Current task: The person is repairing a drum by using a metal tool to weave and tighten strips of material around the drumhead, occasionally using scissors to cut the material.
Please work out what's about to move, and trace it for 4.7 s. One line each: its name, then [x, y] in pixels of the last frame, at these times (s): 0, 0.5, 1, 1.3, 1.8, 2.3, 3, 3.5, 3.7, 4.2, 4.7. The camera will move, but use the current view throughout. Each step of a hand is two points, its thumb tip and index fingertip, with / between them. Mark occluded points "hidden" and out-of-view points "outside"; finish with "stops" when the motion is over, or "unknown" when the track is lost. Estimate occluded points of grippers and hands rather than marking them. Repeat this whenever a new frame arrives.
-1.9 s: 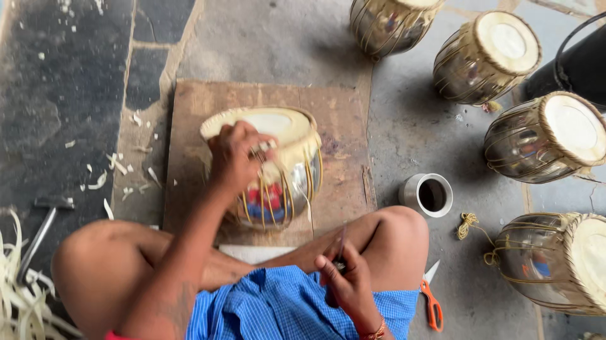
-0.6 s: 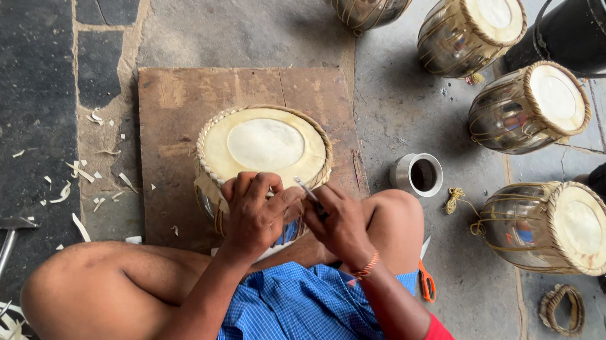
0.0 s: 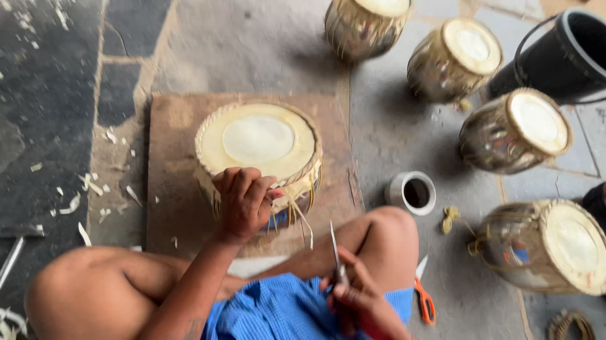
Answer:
tabla drum with braided rim: [259, 159] [254, 184] [274, 196] [271, 188] [267, 180] [256, 170] [253, 163] [275, 183] stops
awl with dark wooden handle: [341, 274] [431, 206] [431, 210] [463, 183] [337, 173] [275, 164] [257, 168] [279, 203] stops
short hide lacing strip: [305, 225] [305, 225] [305, 225] [305, 225] [305, 225] [305, 225] [305, 225] [305, 225] [280, 282] [274, 281] [276, 278]
left hand: [281, 193]/[275, 183] [237, 209]/[228, 190] [211, 186]/[206, 159] [215, 193]/[211, 171] [258, 217]/[262, 198] [255, 198]/[258, 179] [251, 193]/[253, 181] [243, 236]/[246, 236] [272, 248]/[270, 254] [274, 250]/[276, 260] [266, 248]/[271, 255]
right hand: [342, 278]/[339, 251] [430, 215]/[441, 204] [429, 214]/[442, 201] [459, 189]/[474, 183] [369, 149]/[372, 124] [306, 129]/[291, 137] [289, 132]/[295, 160] [304, 252]/[300, 259] [274, 282]/[267, 286] [278, 286]/[273, 288] [289, 273]/[288, 275]

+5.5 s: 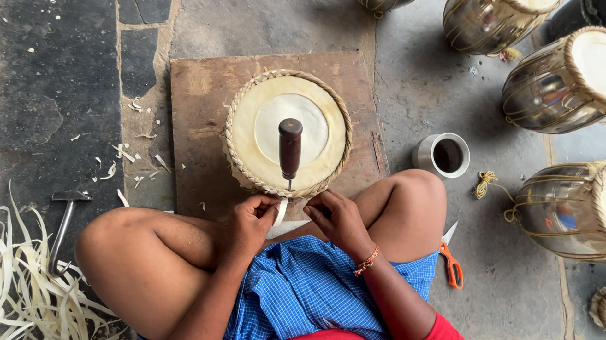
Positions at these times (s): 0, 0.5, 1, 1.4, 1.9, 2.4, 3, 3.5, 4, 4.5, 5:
awl with dark wooden handle: [290, 151] [290, 151] [290, 151] [290, 151] [286, 138] [317, 229] [309, 193] [300, 193] [309, 206] [420, 202] [478, 143]
short hide lacing strip: [281, 211] [279, 211] [282, 211] [284, 207] [287, 205] [292, 202] [296, 190] [318, 190] [314, 175] [311, 160] [311, 160]
left hand: [280, 206]/[280, 204] [276, 206]/[275, 203] [283, 204]/[285, 200] [280, 200]/[280, 197] [286, 199]/[297, 188] [283, 192]/[296, 180] [289, 194]/[290, 183] [294, 188]/[288, 186] [295, 193]/[296, 183] [283, 195]/[288, 187] [281, 193]/[282, 182]
right hand: [306, 210]/[311, 207] [305, 213]/[310, 210] [303, 216]/[307, 212] [280, 153]/[295, 118] [270, 144]/[283, 109] [322, 252]/[299, 215] [304, 179]/[307, 170] [294, 180]/[297, 173] [315, 216]/[327, 200] [416, 219]/[410, 184] [460, 147]/[476, 136]

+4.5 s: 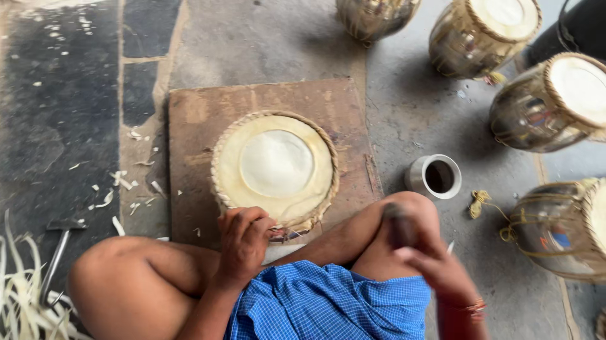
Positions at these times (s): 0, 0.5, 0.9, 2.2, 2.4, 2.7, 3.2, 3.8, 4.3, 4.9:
tabla drum with braided rim: [275, 175] [268, 164] [261, 156] [235, 138] [246, 139] [249, 159] [265, 187] stops
awl with dark wooden handle: [401, 229] [457, 167] [454, 143] [236, 115] [244, 132] [259, 157] [260, 190] [269, 200] stops
left hand: [268, 226]/[273, 219] [266, 225]/[267, 214] [271, 219]/[268, 206] [248, 165]/[248, 149] [255, 169]/[256, 152] [248, 187]/[248, 171] [248, 212]/[247, 200] [270, 249]/[266, 251] [221, 248]/[210, 254] [20, 332]/[20, 331]
right hand: [398, 247]/[391, 212] [441, 171]/[455, 161] [466, 135]/[466, 128] [243, 88]/[240, 105] [276, 91]/[284, 123] [275, 119]/[272, 134] [286, 156]/[281, 144] [297, 188]/[299, 177] [312, 180]/[314, 172] [327, 170]/[331, 163]

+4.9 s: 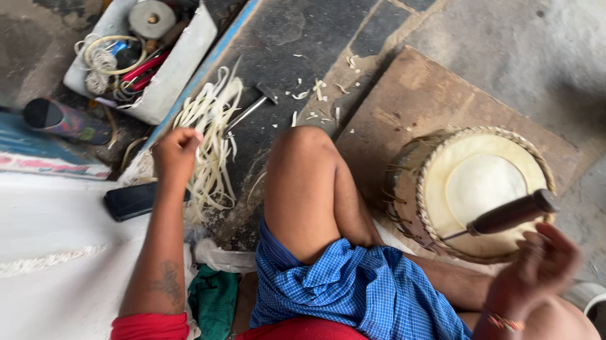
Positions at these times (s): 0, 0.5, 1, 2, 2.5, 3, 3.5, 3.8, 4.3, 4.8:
long pale hide strip: [200, 146] [322, 135] [394, 236] outside outside [497, 306] [403, 277] [396, 286] [391, 264] [367, 262]
left hand: [200, 139]/[200, 138] [309, 152]/[307, 147] [433, 162]/[426, 161] [311, 174]/[307, 168] outside/[482, 327] [463, 225]/[474, 242] [404, 185]/[422, 211] [401, 194]/[422, 225] [381, 157]/[400, 172] [377, 168]/[386, 166]
right hand: [527, 229]/[539, 226] [327, 257]/[335, 229] [383, 282]/[356, 284] [578, 311]/[585, 315] outside [484, 317]/[495, 317] outside/[396, 331] [430, 327]/[430, 298] [400, 307]/[388, 300] [397, 336]/[396, 318]

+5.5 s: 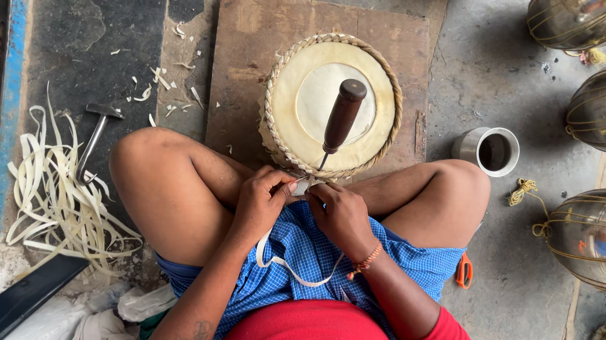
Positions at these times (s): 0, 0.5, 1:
right hand: [308, 197]/[311, 190] [312, 179]/[316, 172] [317, 176]/[319, 171]

